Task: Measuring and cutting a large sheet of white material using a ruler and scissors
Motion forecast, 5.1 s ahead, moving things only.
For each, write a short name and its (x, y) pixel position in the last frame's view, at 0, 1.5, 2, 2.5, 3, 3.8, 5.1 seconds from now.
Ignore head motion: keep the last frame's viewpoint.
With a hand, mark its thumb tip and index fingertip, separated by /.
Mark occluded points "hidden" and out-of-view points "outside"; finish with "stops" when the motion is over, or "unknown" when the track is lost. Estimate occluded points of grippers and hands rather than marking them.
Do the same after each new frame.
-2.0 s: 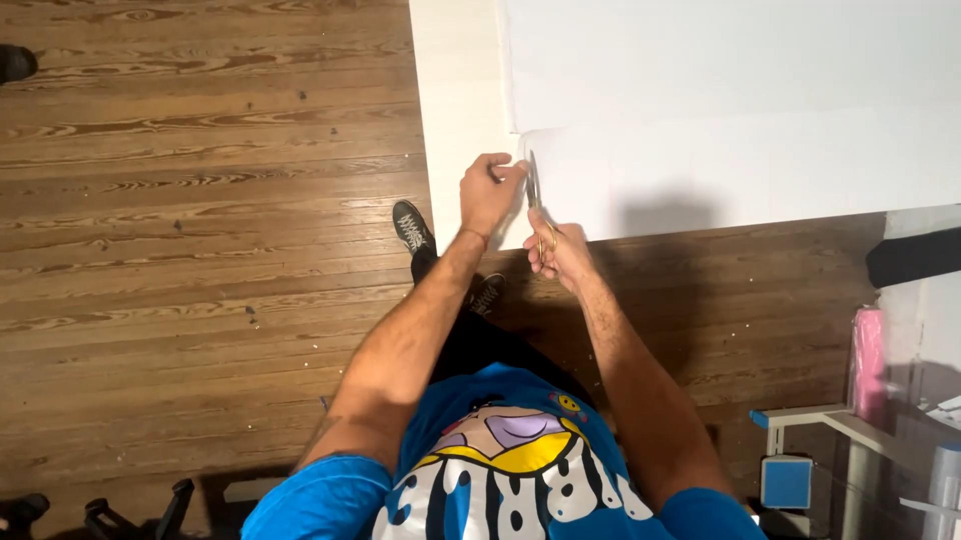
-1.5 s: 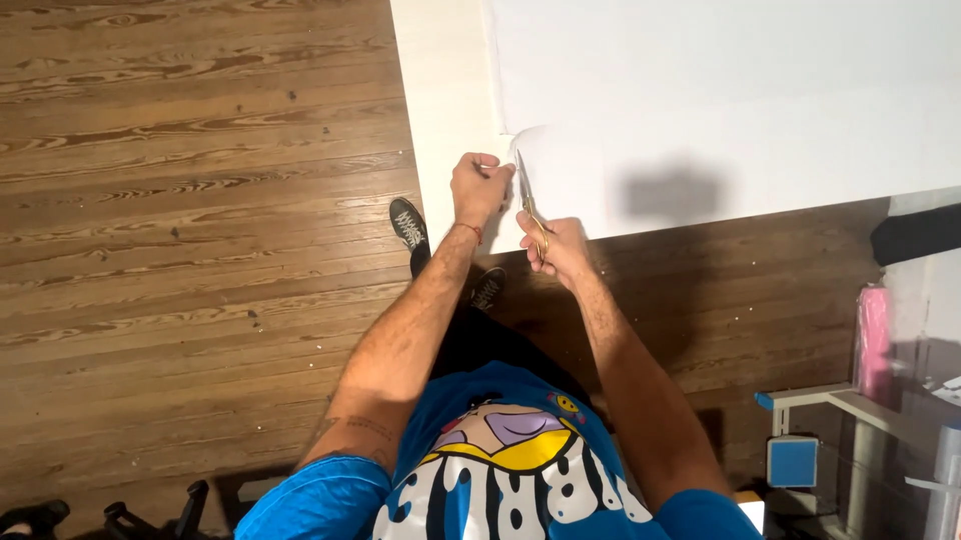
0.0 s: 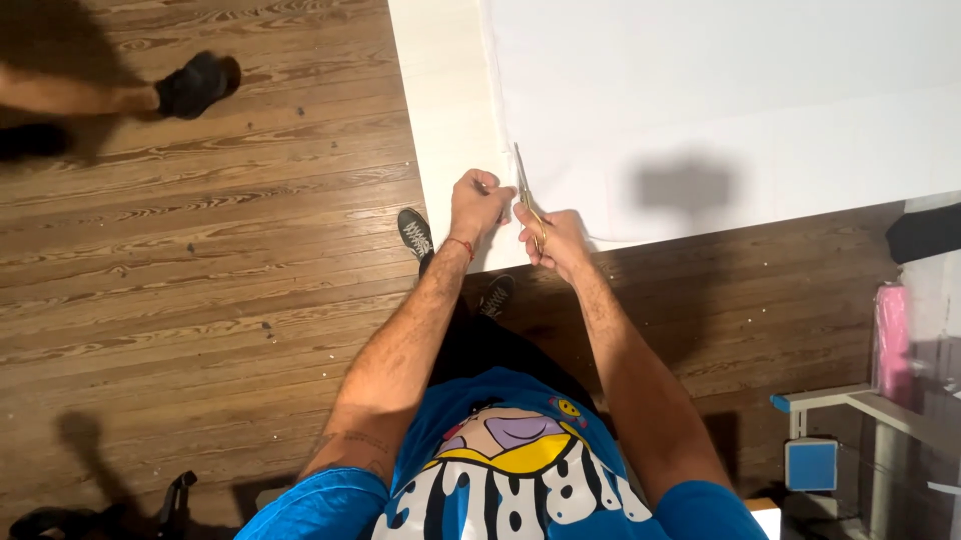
gold-handled scissors: (529, 204) (535, 260) (629, 305) (700, 215) (747, 240) (653, 302) (632, 265)
long wide strip of white material: (736, 168) (736, 168) (736, 168) (782, 157) (853, 170) (775, 151) (737, 164)
thin white offcut strip: (506, 168) (453, 160) (464, 175) stops
left hand: (510, 191)/(496, 186) (467, 171)/(454, 153) (547, 244)/(543, 205) (557, 214)/(510, 199) (559, 249)/(536, 250) (610, 241)/(600, 249) (610, 248)/(605, 252)
right hand: (516, 204)/(524, 240) (531, 272)/(538, 297) (624, 320)/(620, 343) (665, 245)/(697, 218) (715, 281)/(735, 236) (655, 310)/(639, 336) (622, 285)/(623, 309)

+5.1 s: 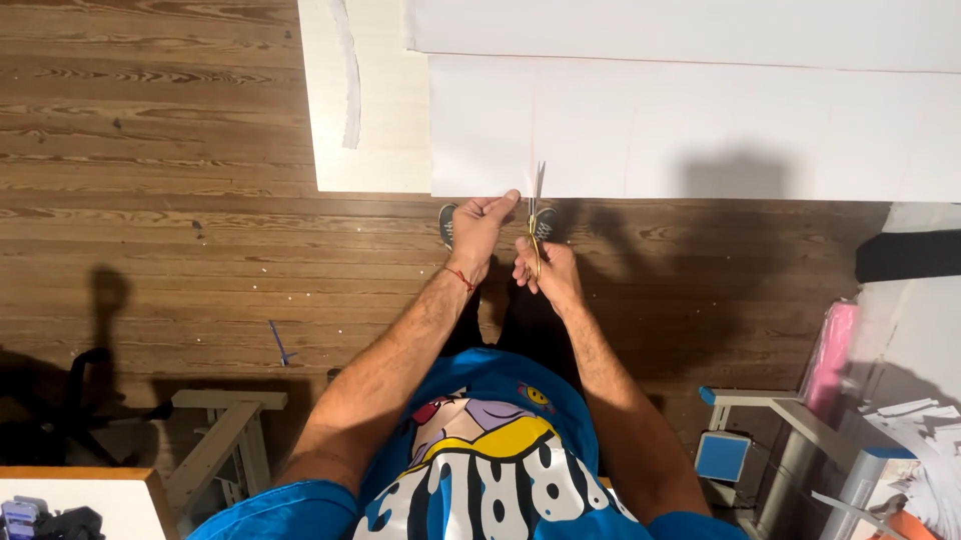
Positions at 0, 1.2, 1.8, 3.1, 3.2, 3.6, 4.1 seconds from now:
gold-handled scissors: (535, 218) (533, 225) (535, 216) (534, 183) (533, 181) (533, 158) (534, 127)
long wide strip of white material: (691, 132) (694, 130) (696, 136) (708, 145) (708, 144) (728, 144) (772, 136)
left hand: (515, 195)/(512, 198) (528, 195)/(524, 207) (525, 203)/(522, 216) (528, 217)/(530, 222) (532, 217)/(533, 222) (526, 218)/(524, 228) (531, 217)/(526, 226)
right hand: (517, 237)/(518, 264) (515, 236)/(523, 266) (517, 225)/(525, 257) (512, 190)/(523, 227) (510, 185)/(523, 224) (510, 164)/(525, 205) (511, 138)/(526, 182)

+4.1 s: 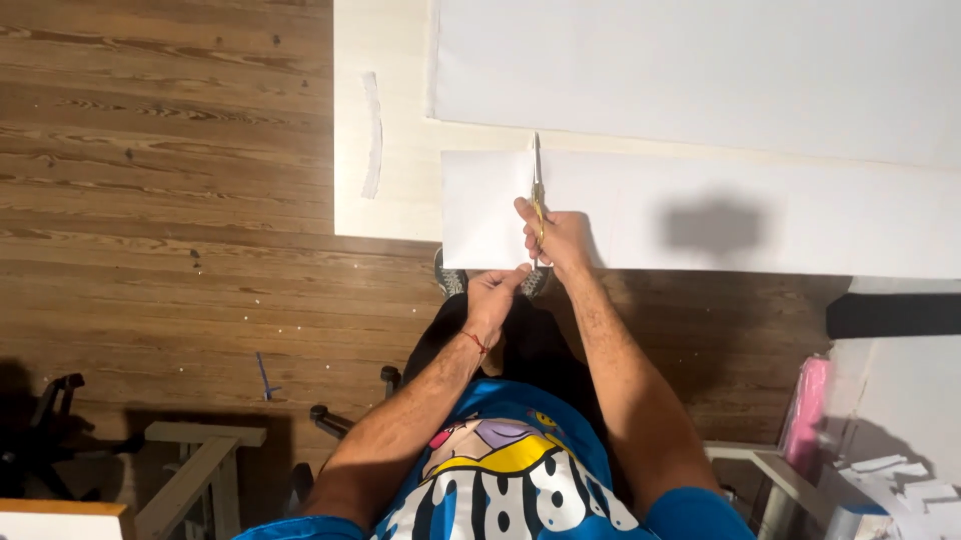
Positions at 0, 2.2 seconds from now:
gold-handled scissors: (538, 192) (786, 315)
long wide strip of white material: (743, 213) (898, 279)
small white rectangular piece: (486, 210) (409, 184)
left hand: (530, 270)/(525, 277) (564, 240)/(521, 234)
right hand: (517, 201)/(529, 239) (762, 339)/(770, 359)

